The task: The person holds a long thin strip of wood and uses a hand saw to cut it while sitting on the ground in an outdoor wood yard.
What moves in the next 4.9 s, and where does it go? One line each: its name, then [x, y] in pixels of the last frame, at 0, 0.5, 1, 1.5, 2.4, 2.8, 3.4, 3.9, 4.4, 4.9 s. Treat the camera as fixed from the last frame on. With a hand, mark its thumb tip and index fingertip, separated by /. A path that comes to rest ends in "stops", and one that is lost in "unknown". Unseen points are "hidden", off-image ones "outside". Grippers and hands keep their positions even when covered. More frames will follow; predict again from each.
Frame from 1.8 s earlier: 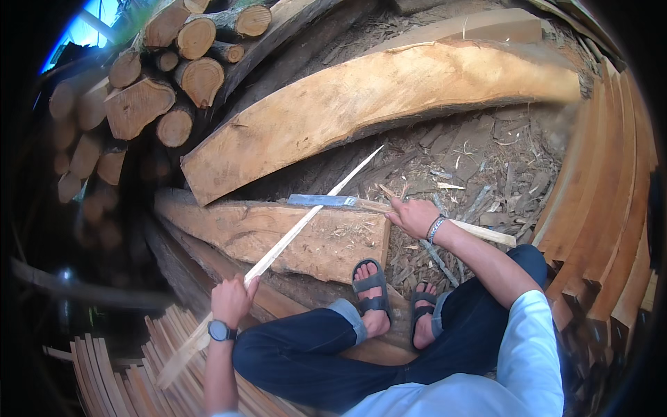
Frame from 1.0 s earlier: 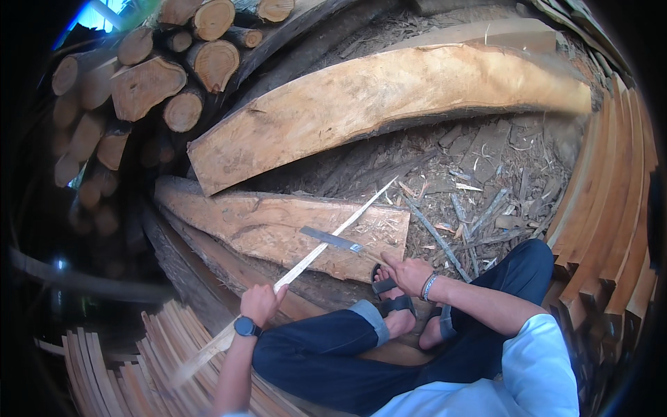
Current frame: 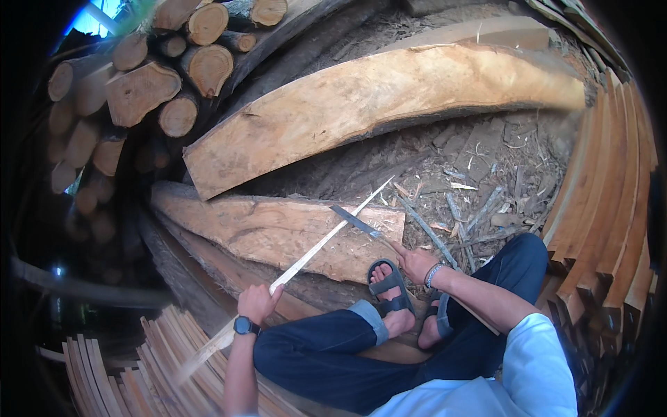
hand saw with long wooden handle: [401, 253] [400, 251] [388, 263] [408, 240] [370, 273] [371, 273] [367, 276] [373, 266] [360, 290] [370, 270]
right hand: [393, 268]/[388, 247] [400, 256]/[395, 237] [390, 266]/[383, 249] [398, 253]/[394, 236] [371, 281]/[364, 263] [369, 286]/[362, 267] [364, 285]/[356, 267] [369, 279]/[362, 262] [363, 283]/[352, 268] [367, 278]/[360, 265]

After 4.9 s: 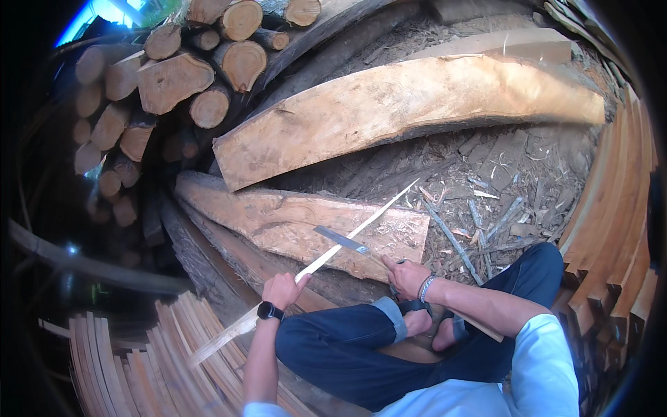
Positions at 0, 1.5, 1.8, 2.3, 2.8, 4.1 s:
long thin pale wood strip: [306, 272] [304, 275] [305, 274] [306, 273] [307, 271] [324, 266]
hand saw with long wooden handle: [394, 268] [402, 272] [404, 269] [406, 265] [427, 244] [446, 250]
right hand: [391, 275]/[385, 262] [407, 270]/[407, 265] [409, 270]/[403, 258] [409, 266]/[403, 254] [421, 252]/[418, 239] [449, 251]/[444, 238]

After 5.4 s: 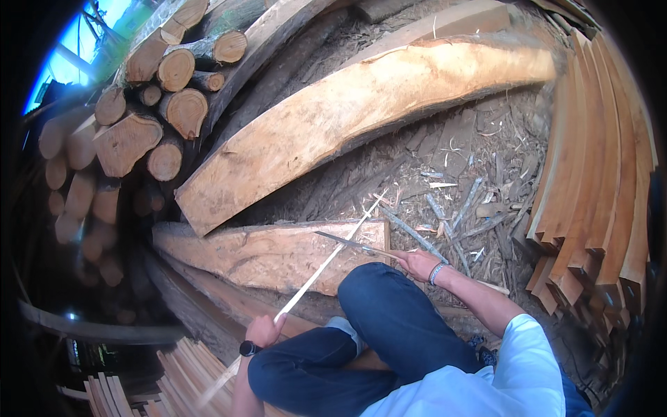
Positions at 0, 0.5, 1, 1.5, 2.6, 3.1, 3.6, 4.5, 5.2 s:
long thin pale wood strip: [291, 304] [291, 304] [295, 298] [296, 297] [300, 294] [304, 290] [307, 287] [303, 296] [301, 294]
hand saw with long wooden handle: [404, 260] [400, 260] [395, 269] [399, 269] [402, 265] [410, 263] [409, 264] [418, 252] [413, 257]
left hand: [284, 315]/[271, 327] [286, 315]/[273, 328] [288, 310]/[275, 324] [290, 307]/[278, 319] [290, 306]/[278, 317] [291, 308]/[280, 318] [292, 308]/[280, 319] stops

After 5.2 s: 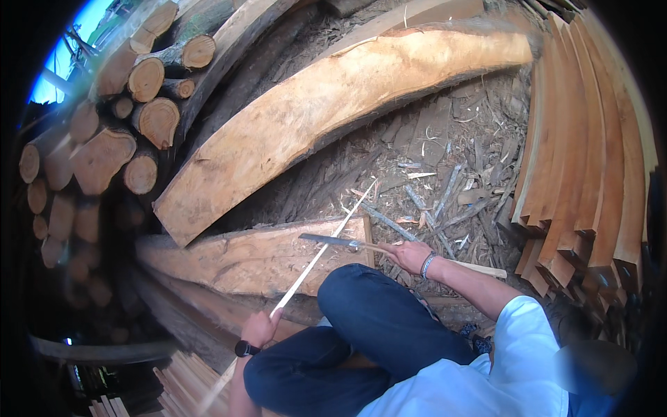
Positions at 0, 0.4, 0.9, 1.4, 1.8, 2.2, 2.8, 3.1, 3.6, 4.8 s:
hand saw with long wooden handle: [396, 251] [388, 262] [384, 269] [384, 263] [390, 257] [383, 264] [395, 254] [398, 253] stops
right hand: [388, 258]/[380, 246] [382, 269]/[370, 258] [384, 269]/[374, 257] [381, 267]/[369, 255] [389, 259]/[379, 248] [385, 268]/[373, 254] [390, 255]/[382, 244] [393, 260]/[384, 250] [396, 252]/[389, 238] [395, 253]/[389, 240]

